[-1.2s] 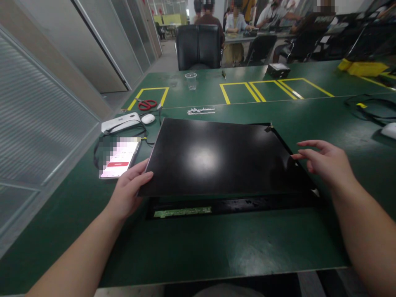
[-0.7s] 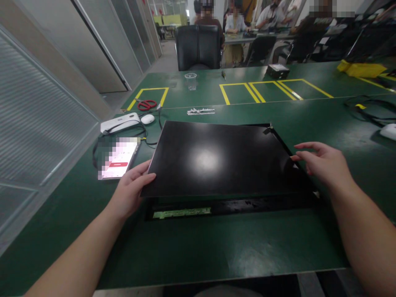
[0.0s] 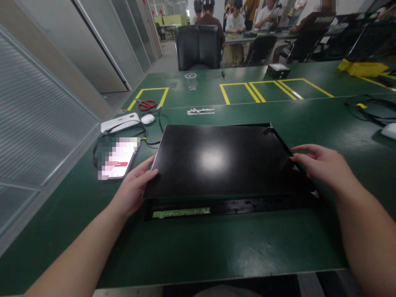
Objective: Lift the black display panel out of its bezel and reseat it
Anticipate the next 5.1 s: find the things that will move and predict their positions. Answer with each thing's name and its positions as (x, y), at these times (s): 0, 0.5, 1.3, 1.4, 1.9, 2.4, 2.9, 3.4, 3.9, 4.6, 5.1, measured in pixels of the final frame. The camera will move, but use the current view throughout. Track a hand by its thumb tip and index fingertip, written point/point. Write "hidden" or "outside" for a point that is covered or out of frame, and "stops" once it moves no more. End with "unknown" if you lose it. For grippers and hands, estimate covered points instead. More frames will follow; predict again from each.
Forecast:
left hand: (164, 172)/(164, 155) (161, 171)/(161, 155) (164, 171)/(164, 155) (162, 172)/(163, 156) (163, 173)/(162, 158) (165, 175)/(163, 159) (163, 175)/(162, 160) (165, 173)/(162, 160) (165, 170)/(163, 157) (168, 176)/(165, 166) (168, 178)/(166, 168)

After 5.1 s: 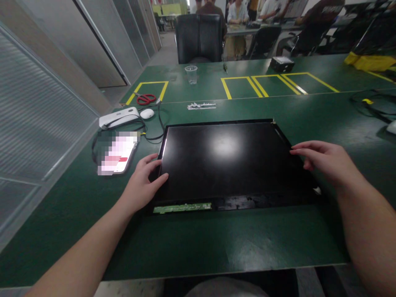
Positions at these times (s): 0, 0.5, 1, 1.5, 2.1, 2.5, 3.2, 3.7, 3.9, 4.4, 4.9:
left hand: (168, 173)/(166, 164) (168, 173)/(166, 164) (168, 174)/(165, 163) (168, 174)/(164, 163) (169, 175)/(166, 161) (175, 185)/(173, 165) (177, 197)/(182, 172) (175, 199)/(183, 176) (176, 199)/(183, 177) (176, 198)/(183, 178) (175, 196)/(183, 182)
right hand: (293, 151)/(293, 150) (293, 152)/(292, 151) (293, 152)/(292, 151) (291, 151)/(292, 150) (293, 150)/(292, 150) (285, 161)/(286, 152) (279, 188)/(273, 149) (280, 187)/(270, 153) stops

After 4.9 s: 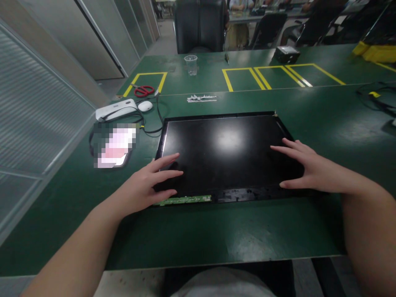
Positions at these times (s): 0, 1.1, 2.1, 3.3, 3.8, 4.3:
black display panel: (226, 150) (226, 150) (224, 151) (225, 147) (220, 148) (217, 149)
left hand: (175, 189)/(183, 175) (173, 190)/(183, 174) (161, 166)/(157, 153) (158, 158)/(161, 147) (167, 161)/(160, 149) (153, 157)/(158, 149)
right hand: (279, 181)/(271, 149) (281, 179)/(271, 149) (289, 152)/(289, 143) (286, 151)/(283, 145) stops

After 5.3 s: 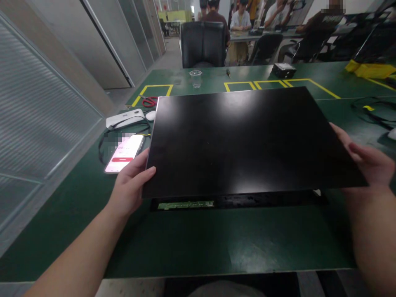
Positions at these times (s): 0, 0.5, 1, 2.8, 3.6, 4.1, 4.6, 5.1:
black display panel: (241, 137) (294, 127) (342, 118) hidden (255, 142) (213, 151) (217, 154) (222, 155)
left hand: (160, 166)/(158, 146) (167, 170)/(173, 158) (175, 178)/(178, 169) (178, 185)/(179, 169) (145, 156)/(162, 155) (138, 161)/(147, 141) (153, 164)/(159, 146) (163, 166)/(166, 149)

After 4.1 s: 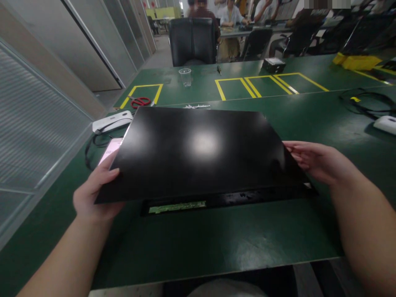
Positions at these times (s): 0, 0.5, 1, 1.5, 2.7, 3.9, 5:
black display panel: (203, 151) (207, 153) (212, 154) (216, 155) (217, 155) (217, 154) (220, 156)
left hand: (121, 166)/(132, 144) (138, 168)/(145, 149) (149, 170)/(153, 151) (158, 171)/(161, 154) (163, 175)/(164, 155) (164, 176)/(162, 154) (163, 176)/(160, 163)

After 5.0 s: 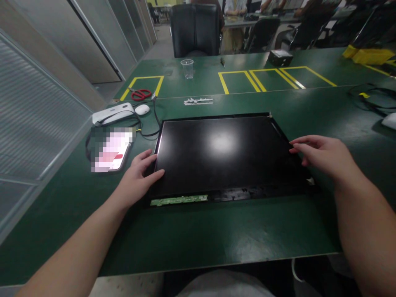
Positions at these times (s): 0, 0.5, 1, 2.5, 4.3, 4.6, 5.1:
left hand: (165, 169)/(161, 156) (164, 169)/(162, 156) (164, 170)/(162, 156) (165, 171)/(160, 156) (168, 173)/(164, 156) (170, 195)/(172, 165) (169, 194)/(173, 173)

